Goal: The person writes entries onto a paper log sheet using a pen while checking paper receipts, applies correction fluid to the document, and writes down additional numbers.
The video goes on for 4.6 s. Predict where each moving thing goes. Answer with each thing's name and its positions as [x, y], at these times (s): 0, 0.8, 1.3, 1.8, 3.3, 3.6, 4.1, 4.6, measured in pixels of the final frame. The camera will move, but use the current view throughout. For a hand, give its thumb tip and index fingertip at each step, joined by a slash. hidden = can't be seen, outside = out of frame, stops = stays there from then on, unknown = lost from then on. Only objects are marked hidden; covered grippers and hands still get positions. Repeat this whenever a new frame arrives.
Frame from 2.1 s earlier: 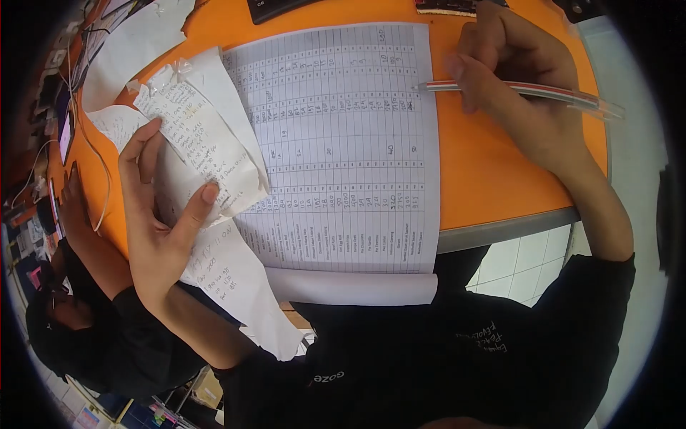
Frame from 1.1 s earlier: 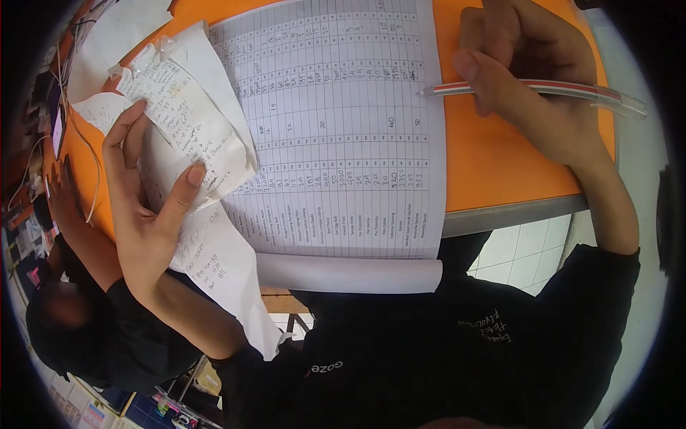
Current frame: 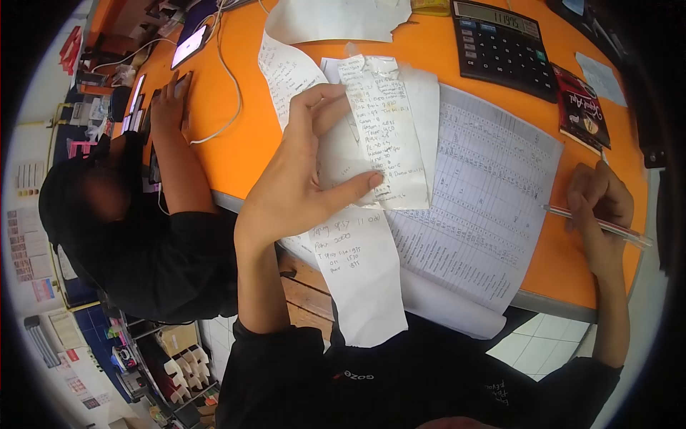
clear pen with red stripe: [600, 224] [606, 161] [611, 168] [608, 168] [612, 186] stops
right hand: [571, 195]/[588, 214] [560, 149]/[572, 155] [563, 146]/[586, 163] [563, 148]/[587, 158] [567, 166]/[589, 183] [563, 161]/[585, 177] stops

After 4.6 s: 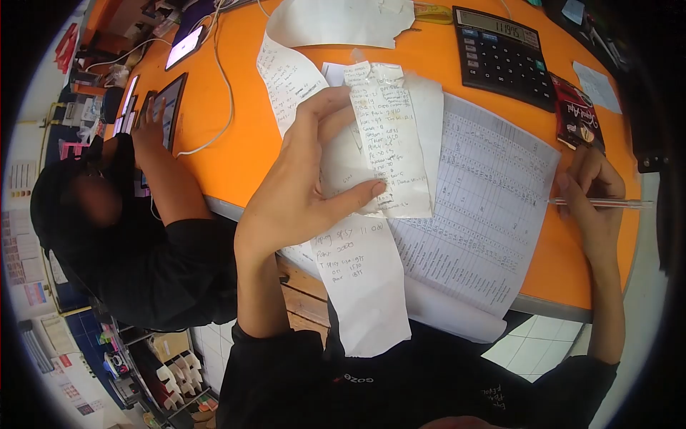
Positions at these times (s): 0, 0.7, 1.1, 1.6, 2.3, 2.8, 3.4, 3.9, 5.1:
clear pen with red stripe: [602, 203] [603, 206] [602, 201] [602, 202] [597, 205] [580, 249] [579, 255] [588, 244] [600, 201]
left hand: [375, 187]/[345, 101] [378, 189]/[347, 103] [372, 185]/[342, 96] [368, 185]/[342, 90] [381, 183]/[354, 95] [377, 179]/[354, 94] [383, 184]/[363, 98] stops
right hand: [561, 177]/[583, 195] [562, 180]/[583, 199] [560, 176]/[581, 195] [560, 177]/[582, 195] [556, 187]/[582, 205] [515, 259]/[552, 257] [520, 263]/[555, 262] [528, 251]/[564, 254] [554, 184]/[578, 200]

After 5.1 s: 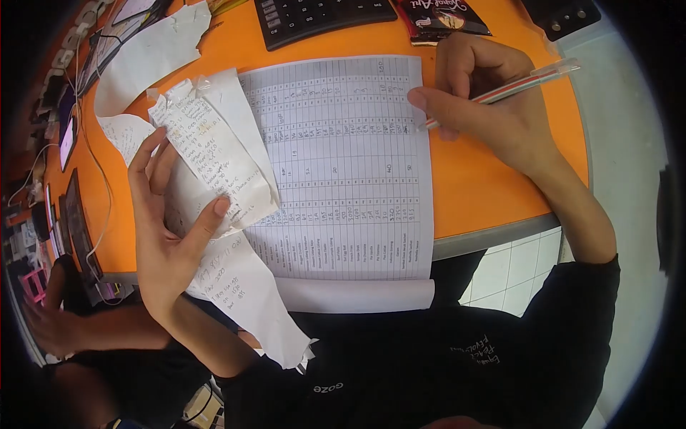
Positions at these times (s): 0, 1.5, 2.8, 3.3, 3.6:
clear pen with red stripe: [501, 92] [506, 81] [500, 44] [450, 17] [451, 19]
blue correction fluid pen: hidden hidden [506, 81] [480, 61] [477, 54]
bunch of handwritten paper receipts: [211, 158] [210, 154] [217, 163] [220, 166] [222, 169]
left hand: [226, 202]/[168, 135] [229, 207]/[170, 134] [220, 208]/[187, 142] [223, 211]/[184, 147] [224, 214]/[180, 147]
right hand: [421, 102]/[465, 106] [429, 86]/[472, 97] [491, 91]/[489, 64] [455, 52]/[446, 61] [488, 60]/[461, 76]

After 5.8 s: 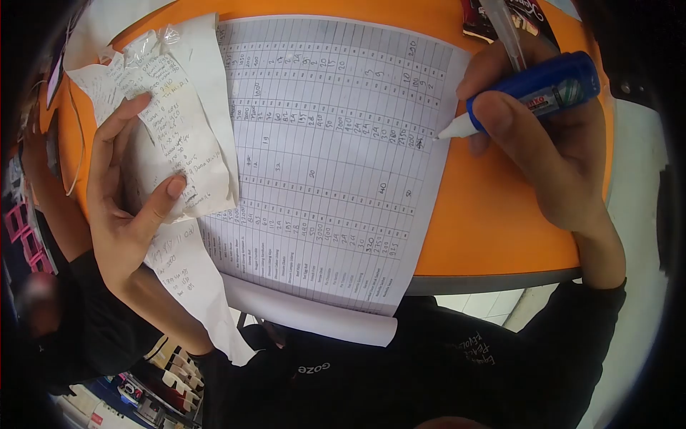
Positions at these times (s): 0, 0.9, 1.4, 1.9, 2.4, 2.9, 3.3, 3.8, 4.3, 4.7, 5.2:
clear pen with red stripe: [516, 56] [536, 81] [527, 81] [524, 76] [499, 71] [506, 94] [476, 86] [474, 89] [467, 93] [471, 93] [473, 93]
blue correction fluid pen: [523, 97] [539, 139] [533, 135] [531, 132] [520, 126] [528, 145] [509, 131] [506, 133] stops
right hand: [490, 113]/[471, 90] [486, 156]/[486, 130] [486, 157]/[481, 123] [492, 156]/[482, 122] [474, 161]/[463, 116] [470, 164]/[470, 126] [444, 157]/[447, 125] [438, 158]/[446, 131] stops

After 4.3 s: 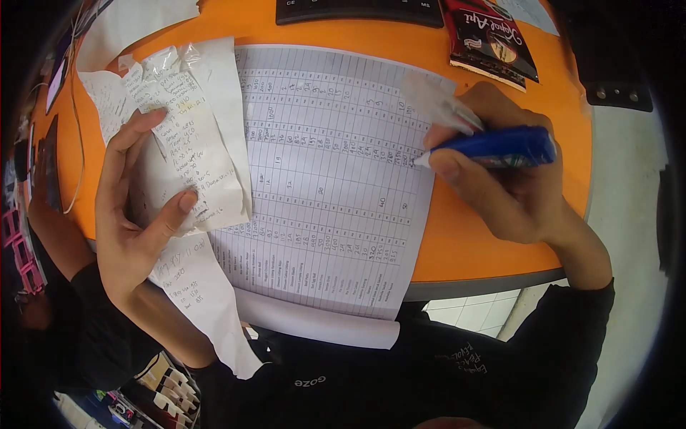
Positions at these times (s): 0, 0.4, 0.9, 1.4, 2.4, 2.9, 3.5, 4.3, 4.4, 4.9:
clear pen with red stripe: [459, 116] [462, 116] [464, 115] [460, 122] [515, 176] [535, 186] [544, 259] [559, 186] [553, 191] [560, 207]
blue correction fluid pen: [490, 149] [491, 149] [493, 150] [490, 153] [494, 188] [501, 194] [500, 223] [521, 190] [514, 190] [518, 202]
right hand: [435, 173]/[440, 149] [434, 172]/[439, 148] [434, 171]/[441, 147] [435, 172]/[440, 148] [433, 202]/[449, 144] [447, 210]/[454, 152] [439, 234]/[451, 189] [468, 162]/[470, 144] [466, 157]/[469, 149] [454, 204]/[465, 164]

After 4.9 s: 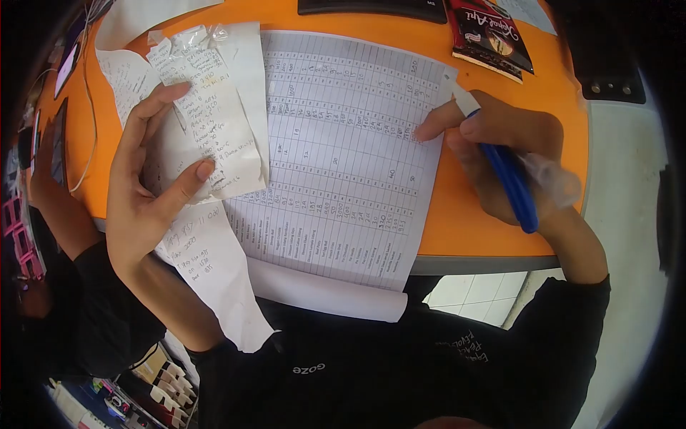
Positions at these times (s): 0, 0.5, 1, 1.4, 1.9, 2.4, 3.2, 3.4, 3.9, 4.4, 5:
clear pen with red stripe: [541, 172] [523, 174] [521, 193] [484, 139] [598, 134] [522, 108] [502, 119] [492, 119] [499, 120] stops
blue correction fluid pen: [499, 163] [490, 160] [488, 170] [496, 147] [513, 137] hidden hidden hidden hidden hidden hidden
left hand: [207, 171]/[185, 94] [211, 170]/[187, 93] [209, 168]/[187, 92] [208, 168]/[185, 94] [212, 170]/[188, 96] [203, 164]/[188, 90] [195, 167]/[178, 98] stops
right hand: [444, 173]/[450, 130] [448, 149]/[449, 144] [445, 147]/[451, 139] [477, 136]/[470, 116] [565, 94]/[513, 95] [433, 94]/[488, 97] [431, 118]/[487, 125] [427, 120]/[485, 128] [430, 113]/[482, 124] stops

